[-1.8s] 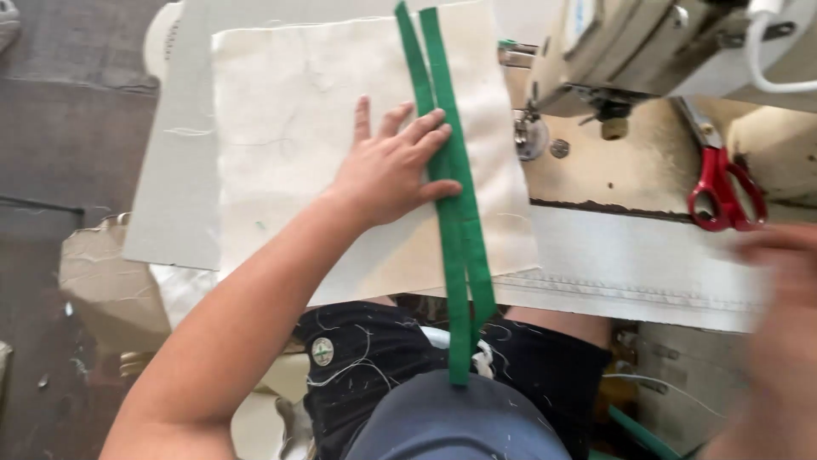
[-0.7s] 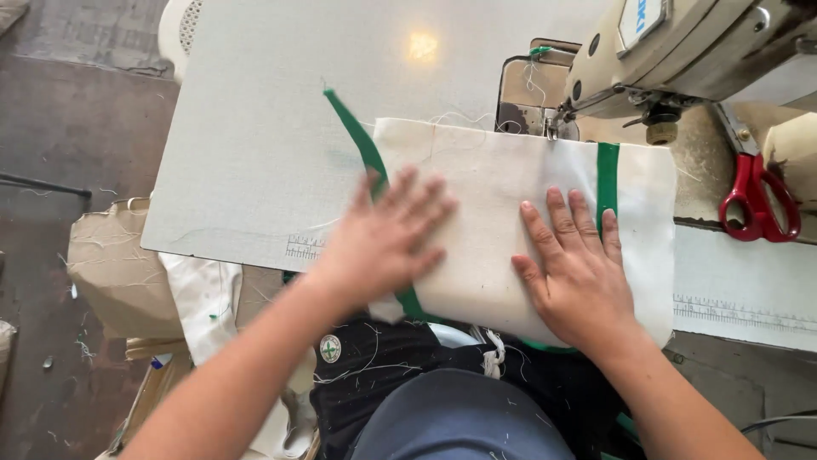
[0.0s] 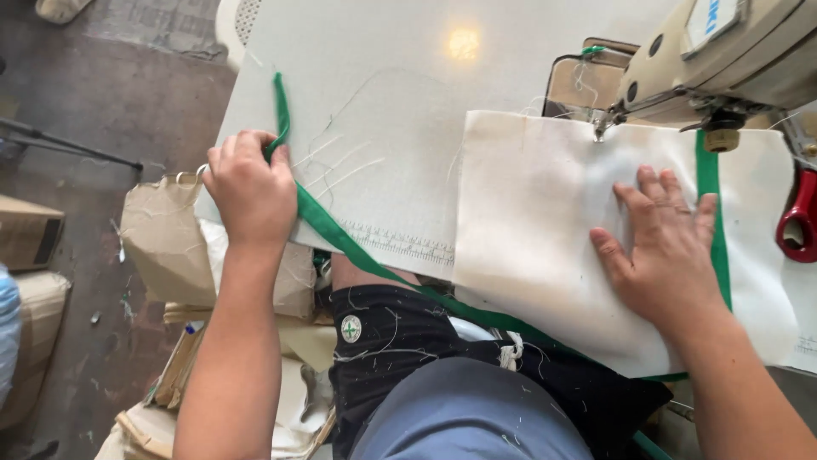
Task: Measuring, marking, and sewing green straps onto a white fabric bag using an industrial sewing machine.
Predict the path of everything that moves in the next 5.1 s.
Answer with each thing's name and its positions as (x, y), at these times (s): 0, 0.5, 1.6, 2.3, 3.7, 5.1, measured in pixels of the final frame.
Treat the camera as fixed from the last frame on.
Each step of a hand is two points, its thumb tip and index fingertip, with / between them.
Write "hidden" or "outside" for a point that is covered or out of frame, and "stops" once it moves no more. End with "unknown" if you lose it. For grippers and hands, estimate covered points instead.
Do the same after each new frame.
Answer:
white fabric bag panel: (606, 236) (631, 263) (598, 237) (574, 238) (659, 229) (686, 234)
green fabric strap: (466, 310) (482, 326) (498, 302) (479, 295) (559, 282) (579, 277)
left hand: (279, 150)/(274, 144) (469, 181)/(414, 102) (534, 130)/(524, 96) (292, 150)/(289, 145) (539, 210)/(529, 160) (577, 204)/(586, 173)
right hand: (597, 236)/(616, 187) (469, 364)/(461, 368) (532, 232)/(551, 194) (525, 186)/(552, 165) (563, 218)/(553, 205) (589, 241)/(592, 200)

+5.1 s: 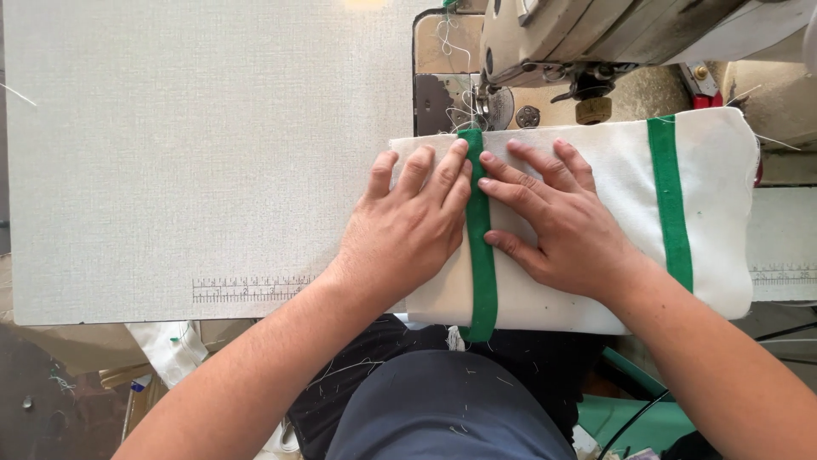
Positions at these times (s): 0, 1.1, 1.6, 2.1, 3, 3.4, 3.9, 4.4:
white fabric bag panel: (574, 224) (572, 208) (573, 221) (563, 219) (573, 198) (567, 177) (571, 193) (567, 198)
green fabric strap: (483, 281) (474, 267) (471, 276) (468, 275) (473, 271) (471, 251) (479, 299) (475, 330)
left hand: (463, 201)/(465, 162) (477, 198)/(461, 143) (477, 203)/(454, 153) (478, 198)/(456, 139) (480, 254)/(470, 169) (480, 201)/(469, 116) (471, 301)/(475, 224) (464, 263)/(460, 213)
right hand: (488, 234)/(482, 187) (482, 210)/(479, 150) unknown

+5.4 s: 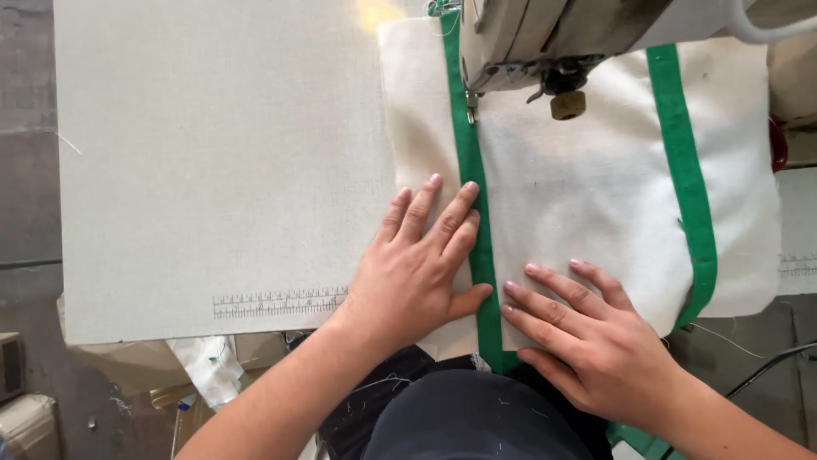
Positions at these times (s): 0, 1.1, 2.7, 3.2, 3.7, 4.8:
white fabric bag panel: (581, 185) (567, 141) (541, 120) (530, 111) (516, 124) (343, 71)
green fabric strap: (486, 294) (484, 282) (476, 206) (473, 203) (489, 199) (327, 133)
left hand: (494, 289)/(473, 219) (486, 236)/(466, 170) (478, 141)/(468, 59) (471, 141)/(464, 58) (422, 36)/outside (451, 168)/(468, 127)
right hand: (519, 350)/(499, 305) (512, 312)/(495, 263) unknown

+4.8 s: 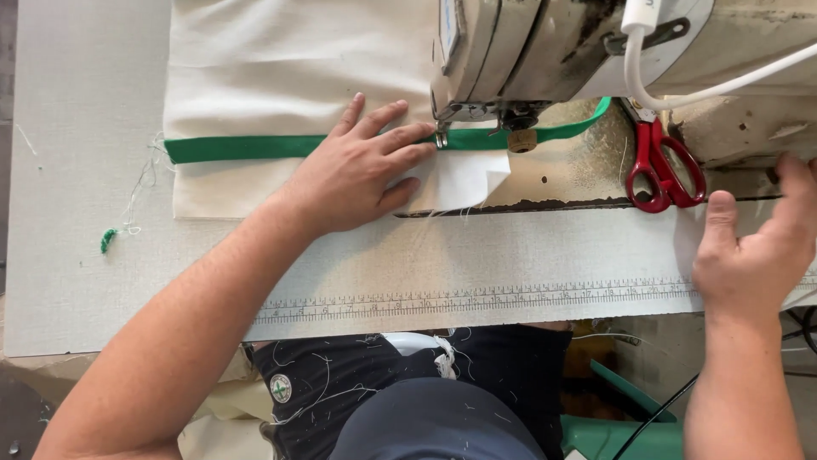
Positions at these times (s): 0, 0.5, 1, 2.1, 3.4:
white fabric bag panel: (319, 89) (313, 77) (316, 217) (344, 234) (333, 172)
green fabric strap: (300, 146) (289, 137) (410, 227) (439, 231) (433, 174)
left hand: (418, 186)/(435, 148) (412, 176)/(429, 138) (353, 354)/(303, 301) (447, 261)/(437, 189) (449, 301)/(439, 211)

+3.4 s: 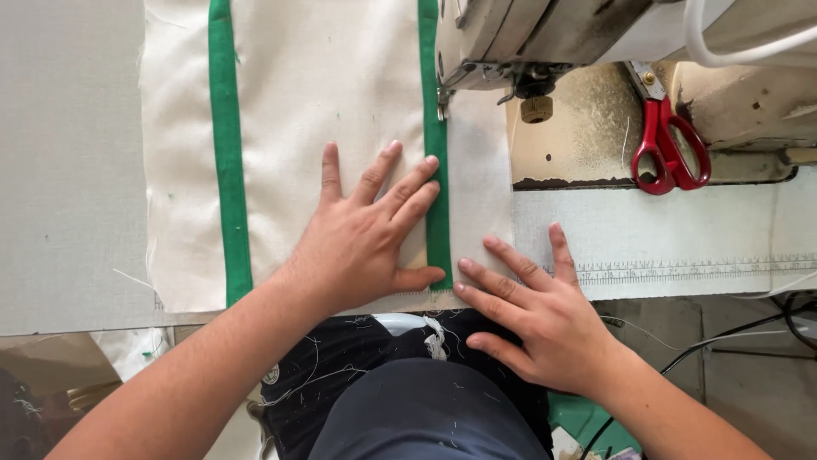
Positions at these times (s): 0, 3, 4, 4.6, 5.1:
white fabric bag panel: (325, 134) (80, 126) (198, 249) (47, 207) (183, 173)
green fabric strap: (434, 141) outside (173, 287) outside (219, 273)
red-handled scissors: (660, 115) (667, 117) (410, 287) (542, 260) (694, 147)
left hand: (447, 276)/(438, 181) (175, 65)/outside (361, 257)/(315, 187) (192, 198)/(173, 116) (266, 44)/outside
right hand: (467, 342)/(452, 287) (696, 159)/(692, 149) (418, 333)/(441, 347) (547, 305)/(542, 290) (538, 133)/(599, 151)

